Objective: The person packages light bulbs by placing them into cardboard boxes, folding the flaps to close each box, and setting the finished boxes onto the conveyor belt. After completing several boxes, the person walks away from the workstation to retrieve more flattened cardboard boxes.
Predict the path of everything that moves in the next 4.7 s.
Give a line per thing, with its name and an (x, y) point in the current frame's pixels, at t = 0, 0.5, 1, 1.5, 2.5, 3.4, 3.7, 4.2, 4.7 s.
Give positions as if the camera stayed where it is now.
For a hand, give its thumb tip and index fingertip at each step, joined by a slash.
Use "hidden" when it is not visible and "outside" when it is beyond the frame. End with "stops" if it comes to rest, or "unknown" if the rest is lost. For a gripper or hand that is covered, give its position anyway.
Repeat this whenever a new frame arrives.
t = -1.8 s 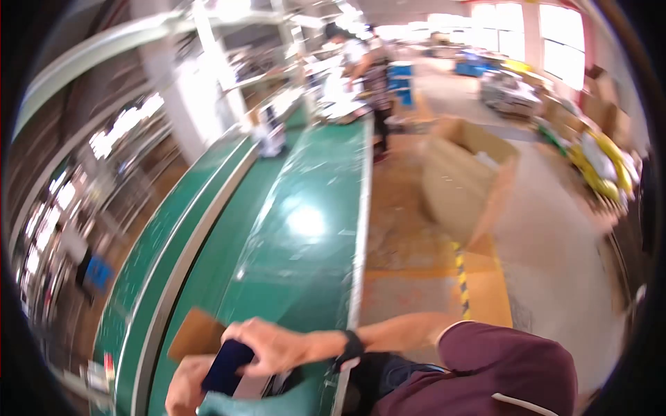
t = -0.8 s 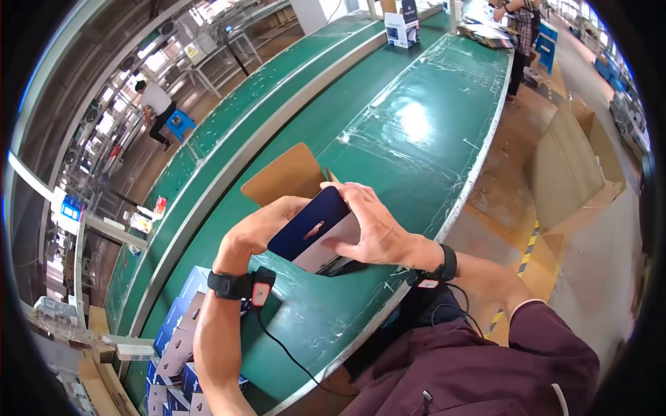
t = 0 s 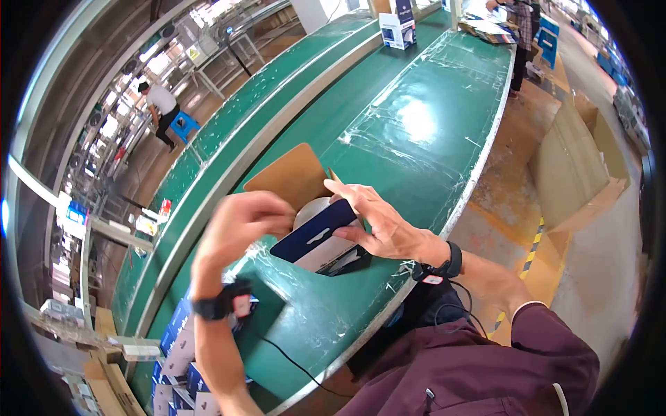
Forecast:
blue and white light bulb box: (321, 229) (305, 242) (305, 248) (311, 237) hidden (302, 282) (309, 276) (311, 275) (285, 310)
left hand: (272, 215)/(270, 213) (334, 267)/(279, 222) (330, 264)/(322, 264) (329, 275)/(321, 264) unknown
right hand: (338, 236)/(331, 181) (336, 210)/(321, 183) (352, 249)/(322, 240) (357, 252)/(345, 245) unknown

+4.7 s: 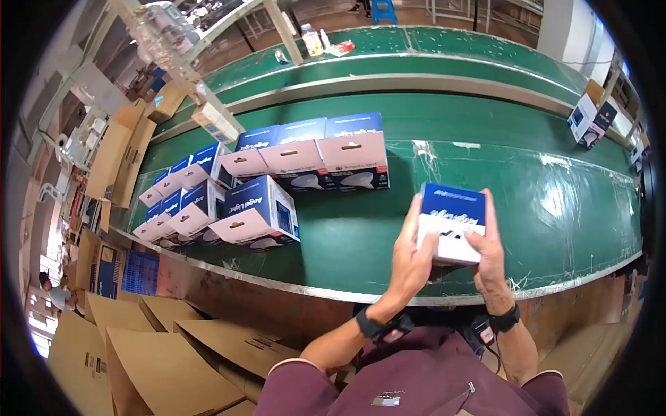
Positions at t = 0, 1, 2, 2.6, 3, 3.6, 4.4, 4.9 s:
blue and white light bulb box: (452, 224) (306, 213) stops
blue and white light bulb box: (591, 118) (591, 118) (485, 181) (488, 202) (482, 202) (497, 196) (508, 194) (499, 210)
left hand: (432, 230)/(415, 196) (434, 248)/(437, 233) (519, 201)/(505, 132) (543, 181)/(535, 196) (519, 200)/(533, 196) (513, 137)/(513, 86) (488, 236)/(488, 222) (485, 254)/(472, 258)
right hand: (466, 232)/(484, 192) (562, 134)/(572, 124) (561, 193)/(561, 183) (542, 210)/(556, 193) (541, 215)/(550, 179) (554, 195)/(557, 183) (529, 238)/(524, 233) (539, 206)/(529, 178)

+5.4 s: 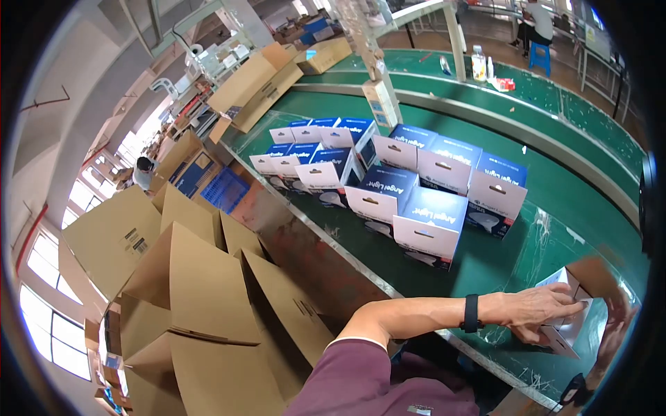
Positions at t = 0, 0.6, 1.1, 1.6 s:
blue and white light bulb box: (570, 312) (572, 308) (569, 305) (548, 300)
left hand: (538, 347)/(568, 320) (538, 330)/(560, 304) (552, 315)/(561, 293) (541, 296)/(543, 261)

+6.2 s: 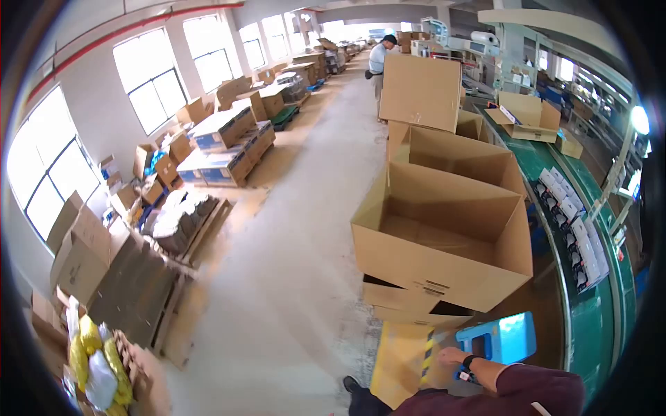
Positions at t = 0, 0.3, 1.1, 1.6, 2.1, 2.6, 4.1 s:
left hand: outside/(331, 415) (296, 353)/(290, 342) (266, 280)/(267, 276) (231, 243)/(234, 239) (256, 236)/(262, 232) (280, 228)/(288, 227) (250, 171)/(249, 174)
right hand: (437, 362)/(438, 359) (408, 353)/(409, 351) (367, 325)/(370, 327) (314, 285)/(316, 290) (307, 316)/(307, 317) (306, 348)/(301, 347) (305, 166)/(306, 170)

